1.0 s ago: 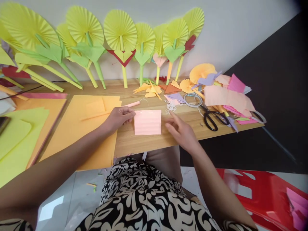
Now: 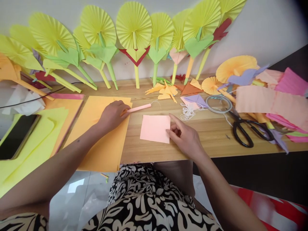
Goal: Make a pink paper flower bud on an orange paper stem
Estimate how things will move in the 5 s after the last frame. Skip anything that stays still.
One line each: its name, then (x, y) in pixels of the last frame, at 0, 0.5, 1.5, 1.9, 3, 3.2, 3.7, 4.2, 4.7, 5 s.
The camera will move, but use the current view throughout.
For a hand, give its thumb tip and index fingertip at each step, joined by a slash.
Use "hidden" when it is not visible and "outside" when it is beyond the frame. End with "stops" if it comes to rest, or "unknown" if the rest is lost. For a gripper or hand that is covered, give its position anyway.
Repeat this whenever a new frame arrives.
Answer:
orange paper stem with pink tip: (124, 112) (134, 112) (137, 131) (134, 129) (135, 120) (131, 115) (131, 115) (133, 116) (136, 113) (137, 113)
short piece of white string: (157, 103) (167, 103) hidden hidden (160, 86) (156, 83) (153, 99) (147, 109) (146, 112) (146, 114)
left hand: (129, 111)/(129, 111) (136, 112)/(135, 118) (142, 133)/(144, 135) (138, 130)/(142, 131) (143, 103)/(147, 110) (143, 98)/(142, 105) (139, 101)/(139, 104) (141, 102)/(147, 104) (140, 102)/(147, 102) (141, 103)/(147, 100)
right hand: (169, 130)/(167, 115) (182, 122)/(178, 111) (166, 142)/(163, 140) (171, 136)/(168, 130) (162, 84)/(160, 88) (160, 82)/(157, 84) (151, 93)/(153, 97) (143, 100)/(147, 106) (141, 104)/(148, 111) (140, 105)/(148, 113)

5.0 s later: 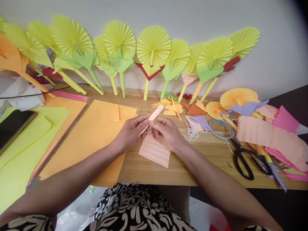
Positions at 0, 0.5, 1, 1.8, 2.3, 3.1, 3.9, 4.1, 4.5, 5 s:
orange paper stem with pink tip: (143, 128) (144, 128) (144, 127) (141, 126) (139, 133) (140, 133) (143, 139) (145, 140) (144, 140) (149, 134)
short piece of white string: (151, 128) hidden hidden (162, 106) (165, 107) (157, 117) (156, 111) (156, 111) (154, 110) (158, 106)
left hand: (151, 120)/(156, 116) (153, 122)/(159, 121) (156, 127)/(159, 125) (150, 120)/(152, 120) (150, 119)/(151, 119) (150, 121)/(152, 122) (153, 126)/(153, 129) (153, 125)/(152, 126) (156, 112)/(154, 111) (154, 109)/(150, 117)
right hand: (149, 122)/(156, 131) (147, 122)/(155, 132) (149, 121)/(154, 131) (171, 108)/(167, 104) (165, 108)/(164, 111) (157, 118)/(155, 113) (155, 120)/(153, 122) (154, 120)/(154, 123) (154, 121)/(153, 122) (162, 115)/(161, 117)

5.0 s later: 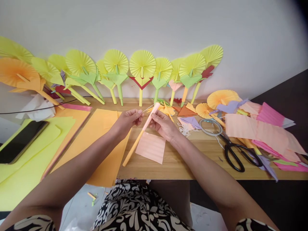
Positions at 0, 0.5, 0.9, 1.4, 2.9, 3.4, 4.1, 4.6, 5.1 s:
orange paper stem with pink tip: (142, 132) (145, 138) (145, 139) (144, 135) (135, 103) (119, 128) (120, 130) (120, 129) (121, 124)
white tape roll: (211, 127) (211, 127) (211, 127) (211, 127) (211, 127) (209, 126) (208, 125) (205, 129) (163, 107)
short piece of white string: (147, 108) (144, 117) hidden hidden (153, 114) (201, 87) hidden hidden hidden
left hand: (145, 111)/(142, 118) (145, 123)/(140, 131) (147, 124)/(141, 132) (146, 126)/(140, 134) (148, 88)/(144, 92) (139, 124)/(138, 126) (141, 128)/(139, 129) (141, 128)/(140, 128) (140, 121)/(143, 122)
right hand: (151, 115)/(152, 118) (147, 118)/(145, 115) (148, 119)/(145, 117) (150, 117)/(148, 115) (153, 112)/(152, 105) (197, 89)/(195, 87) (212, 132)/(210, 134) (208, 116)/(204, 117) (169, 108)/(163, 98)

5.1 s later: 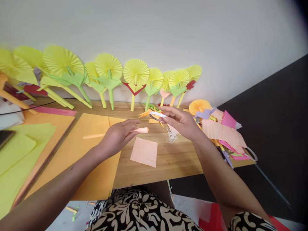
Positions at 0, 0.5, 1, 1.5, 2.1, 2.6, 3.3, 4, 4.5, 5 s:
orange paper stem with pink tip: (118, 133) (128, 130) (139, 131) (128, 128) (123, 130) (144, 113) (128, 104) (125, 104) (125, 105) (127, 102)
white tape roll: (158, 116) (158, 116) (160, 118) (168, 124) (167, 120) (165, 115) (149, 99) (151, 93) (152, 92) (173, 75)
left hand: (138, 130)/(139, 131) (148, 131)/(148, 133) (156, 132)/(153, 135) (141, 129)/(136, 132) (135, 126)/(131, 132) (156, 111)/(153, 116) (142, 95)/(143, 102) (134, 89)/(136, 97) (136, 90)/(138, 98) (139, 95)/(139, 98)
right hand: (164, 118)/(158, 109) (163, 120)/(159, 108) (164, 121)/(160, 111) (161, 131)/(160, 129) (191, 127)/(184, 125) (173, 116)/(168, 104) (156, 95)/(152, 97) (197, 70)/(154, 84) (167, 86)/(160, 79) (174, 79)/(179, 74)

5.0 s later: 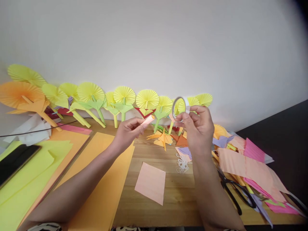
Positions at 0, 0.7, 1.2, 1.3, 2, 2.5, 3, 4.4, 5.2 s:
orange paper stem with pink tip: (137, 130) (142, 131) (146, 134) (146, 134) (150, 133) (150, 133) (143, 132) (138, 130) (142, 132)
white tape roll: (180, 110) (164, 108) (158, 114) (156, 115) (168, 112) (160, 116) (145, 120) (154, 119) (155, 119)
left hand: (148, 125)/(148, 126) (153, 130)/(153, 131) (157, 134)/(157, 136) (157, 134)/(156, 137) (156, 132)/(152, 143) (155, 131)/(151, 142) (153, 129)/(155, 128) (148, 123)/(148, 125) (153, 128)/(150, 130)
right hand: (182, 114)/(186, 109) (160, 130)/(156, 118) (156, 131)/(154, 128) (155, 131)/(154, 130) (169, 119)/(166, 120) (160, 125)/(158, 125) (144, 134)/(144, 138) (157, 124)/(153, 116) (153, 126)/(153, 114)

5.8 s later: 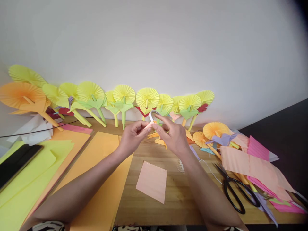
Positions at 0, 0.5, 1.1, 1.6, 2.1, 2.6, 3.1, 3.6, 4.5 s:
orange paper stem with pink tip: (143, 131) (143, 134) (141, 147) (140, 150) (138, 153) (136, 154) (141, 144) (141, 138) (146, 136)
white tape roll: (155, 119) (154, 119) (153, 122) (150, 124) (149, 126) (152, 123) (156, 122) (159, 120) (157, 122)
left hand: (153, 127)/(152, 129) (152, 127)/(152, 131) (153, 132)/(156, 137) (152, 135)/(156, 140) (153, 139)/(158, 146) (152, 140)/(158, 147) (154, 129)/(155, 144) (160, 138)/(153, 130) (155, 130)/(154, 133)
right hand: (153, 124)/(154, 116) (155, 125)/(154, 117) (156, 129)/(151, 121) (155, 132)/(150, 121) (156, 135)/(149, 125) (157, 136)/(150, 136) (159, 130)/(159, 133) (159, 128)/(159, 130) (160, 128)/(157, 127)

